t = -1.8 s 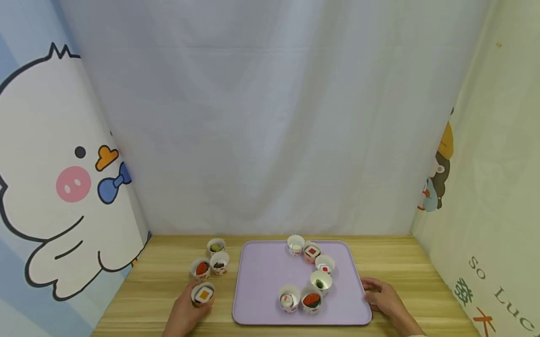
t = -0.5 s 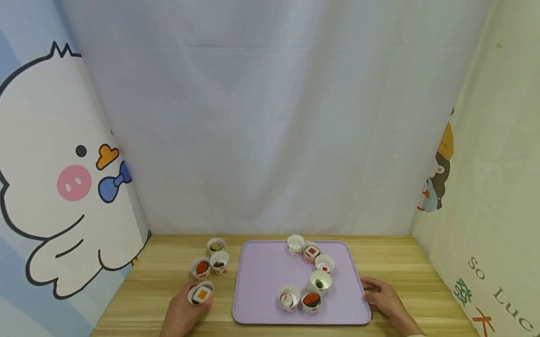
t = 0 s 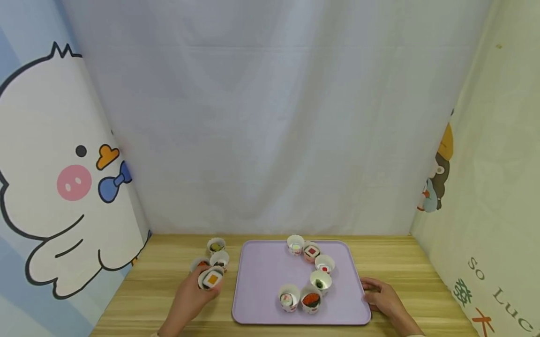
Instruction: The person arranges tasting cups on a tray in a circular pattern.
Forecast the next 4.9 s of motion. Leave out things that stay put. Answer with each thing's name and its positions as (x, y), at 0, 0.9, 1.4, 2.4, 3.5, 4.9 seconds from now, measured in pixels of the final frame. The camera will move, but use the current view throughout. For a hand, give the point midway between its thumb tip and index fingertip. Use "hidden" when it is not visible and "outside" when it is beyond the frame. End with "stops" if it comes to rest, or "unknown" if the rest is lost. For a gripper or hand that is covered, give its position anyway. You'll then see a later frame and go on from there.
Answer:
tasting cup with orange-centered square sushi: (211, 279) (252, 271) (265, 279) (272, 284) stops
left hand: (216, 272) (254, 266) (265, 274) (272, 279) (259, 271) (202, 250)

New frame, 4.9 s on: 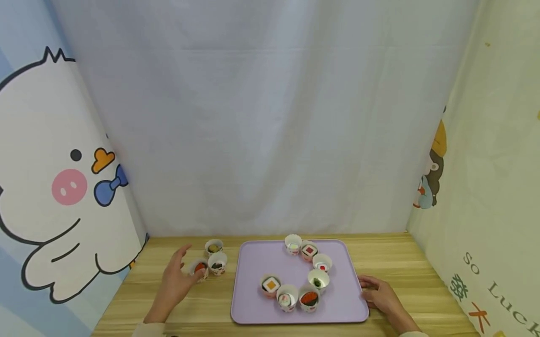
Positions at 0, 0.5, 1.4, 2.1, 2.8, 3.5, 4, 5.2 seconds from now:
tasting cup with red roe sushi: (199, 270) (199, 270) (198, 269) (197, 270) (198, 272) (197, 274) (196, 267) (238, 251)
left hand: (200, 251) (197, 253) (200, 261) (201, 264) (201, 267) (202, 268) (202, 261) (241, 247)

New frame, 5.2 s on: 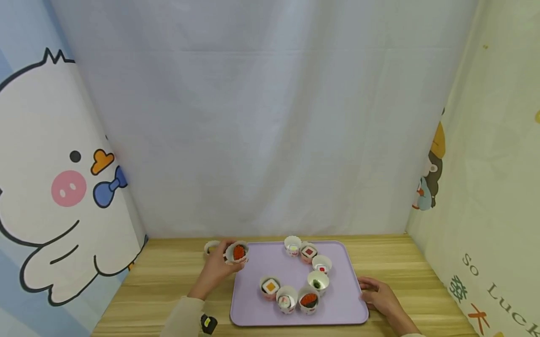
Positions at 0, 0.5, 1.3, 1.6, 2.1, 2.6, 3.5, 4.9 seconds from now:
tasting cup with red roe sushi: (237, 253) (251, 254) (258, 266) (260, 268) stops
left hand: (240, 248) (252, 250) (259, 260) (260, 262) (260, 264) (260, 265) (248, 255) (214, 257)

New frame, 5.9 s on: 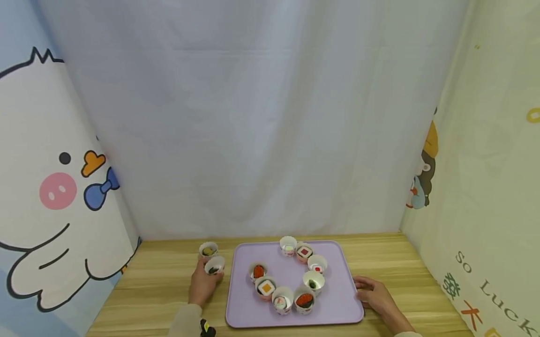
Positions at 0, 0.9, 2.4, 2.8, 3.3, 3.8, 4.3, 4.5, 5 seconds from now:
tasting cup with dark green food: (214, 266) (216, 262) (261, 241) (264, 247) (263, 251) (265, 255) stops
left hand: (216, 259) (218, 255) (261, 237) (263, 241) (261, 246) (263, 248) (263, 246) (262, 247) (258, 245)

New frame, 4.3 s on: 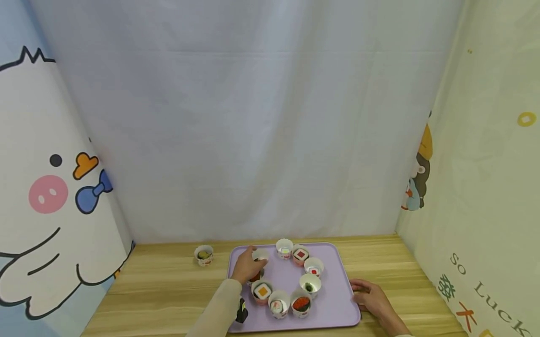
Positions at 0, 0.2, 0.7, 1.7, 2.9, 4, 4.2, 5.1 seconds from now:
left hand: (259, 249) (258, 249) (255, 247) (236, 237) (198, 240) (205, 247) (205, 248) (209, 240)

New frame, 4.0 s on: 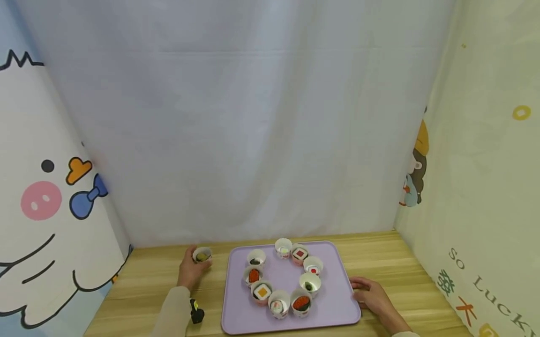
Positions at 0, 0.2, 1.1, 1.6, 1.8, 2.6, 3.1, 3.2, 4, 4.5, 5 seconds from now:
tasting cup with yellow-green food: (202, 256) (202, 256) (204, 248) (213, 243) (219, 240) (251, 233) (261, 234) (263, 235) (267, 239) stops
left hand: (203, 248) (204, 250) (208, 242) (216, 237) (222, 235) (252, 228) (261, 230) (263, 230) (266, 234) stops

